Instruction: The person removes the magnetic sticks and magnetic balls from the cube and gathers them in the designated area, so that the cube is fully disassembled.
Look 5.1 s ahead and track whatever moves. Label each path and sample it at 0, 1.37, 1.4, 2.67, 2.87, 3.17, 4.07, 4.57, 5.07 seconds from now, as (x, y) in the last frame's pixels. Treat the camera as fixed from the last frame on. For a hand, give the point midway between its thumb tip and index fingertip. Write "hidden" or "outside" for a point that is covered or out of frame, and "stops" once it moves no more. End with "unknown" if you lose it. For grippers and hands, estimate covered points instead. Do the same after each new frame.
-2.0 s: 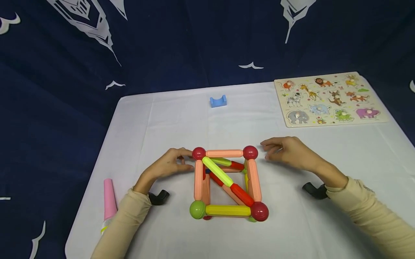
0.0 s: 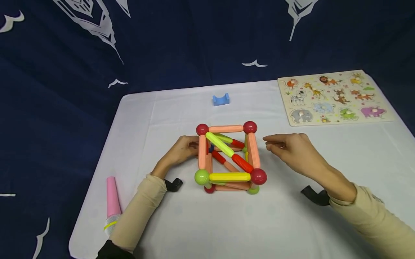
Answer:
red magnetic ball: (259, 176) (258, 176) (258, 176) (257, 179) (258, 181) (269, 173) (263, 125) stops
short red magnetic stick: (243, 163) (243, 163) (243, 163) (243, 166) (243, 166) (239, 155) stops
left hand: (208, 148) (209, 180) stops
right hand: (270, 144) (259, 181) (259, 181) (260, 181) (260, 182) (264, 171) (267, 125) (267, 124) (272, 132)

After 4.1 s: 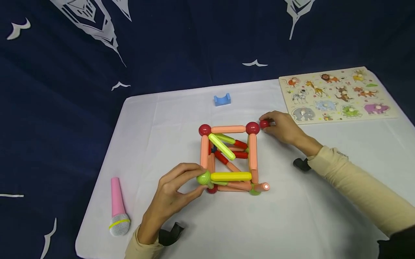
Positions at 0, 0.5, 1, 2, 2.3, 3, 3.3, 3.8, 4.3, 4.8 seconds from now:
long peach magnetic stick: (261, 187) (261, 187) (261, 187) (260, 183) (261, 177) (275, 139) (271, 136) (270, 135) (266, 136) (266, 136)
right hand: (268, 124) (268, 124) (273, 131) (261, 188) (264, 179) (284, 139) (279, 136) (282, 128) (261, 136) (231, 181)

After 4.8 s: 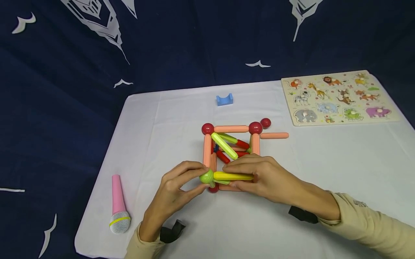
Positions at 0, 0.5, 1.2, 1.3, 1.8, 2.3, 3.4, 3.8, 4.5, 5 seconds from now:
long yellow magnetic stick: (233, 176) (234, 177) (275, 146) (283, 140) (278, 143) (273, 142) (268, 141) stops
long peach magnetic stick: (256, 146) (256, 146) (256, 146) (256, 146) (256, 146) (256, 146) (259, 151) (264, 138) (267, 134) (277, 148)
right hand: (233, 180) (235, 181) (277, 150) (285, 144) (281, 145) (276, 142) (262, 138) (268, 139) (269, 136) (274, 149)

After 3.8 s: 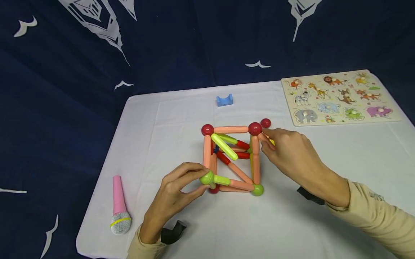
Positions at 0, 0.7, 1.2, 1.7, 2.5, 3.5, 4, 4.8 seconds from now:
long peach magnetic stick: (263, 139) (265, 134) (276, 148) (277, 148) (279, 144) stops
long lime magnetic stick: (224, 147) (224, 147) (224, 147) (224, 147) (224, 147) (223, 145) (224, 152) (286, 152)
right hand: (267, 140) (269, 137) (274, 149) (276, 147) (285, 137) (230, 148) (229, 153) (292, 155)

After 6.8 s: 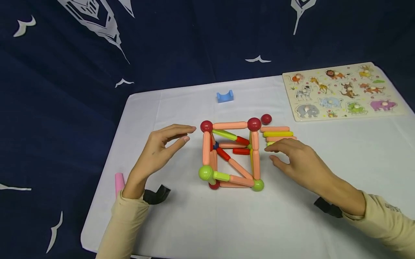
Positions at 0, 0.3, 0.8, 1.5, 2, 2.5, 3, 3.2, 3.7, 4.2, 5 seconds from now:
magnetic stick-and-ball cube: (231, 155) (231, 155) (231, 154) (223, 149) (223, 150) (222, 150) (219, 150) (217, 152) (218, 156) stops
green magnetic ball: (206, 173) (206, 173) (206, 173) (224, 177) (228, 178) (229, 179) (230, 180) (236, 175) (250, 163) stops
short lime magnetic stick: (222, 176) (222, 176) (222, 176) (237, 170) (240, 169) (237, 173) (240, 165) (242, 161) (245, 153) (244, 153) (238, 157)
left hand: (196, 135) (205, 124) (212, 124) (197, 139) (195, 145) (194, 146) (193, 151) (193, 160) (204, 179) stops
right hand: (273, 156) (253, 174) (241, 182) (251, 167) (247, 169) (237, 174) (231, 185) (239, 180) (254, 166) (251, 167) (250, 163)

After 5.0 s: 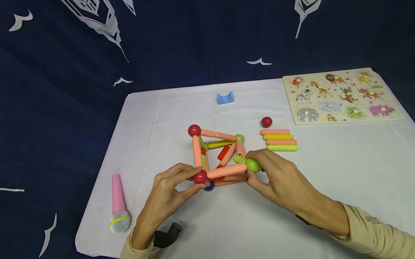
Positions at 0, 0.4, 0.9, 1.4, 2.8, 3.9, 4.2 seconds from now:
green magnetic ball: (254, 164) (262, 157) (284, 139) (288, 127) (281, 118) (281, 118) hidden
short lime magnetic stick: (240, 160) (251, 154) (269, 137) (289, 143) (304, 125) (301, 128) hidden
right hand: (252, 166) (258, 162) (282, 139) (289, 125) (303, 125) (303, 124) (269, 130)

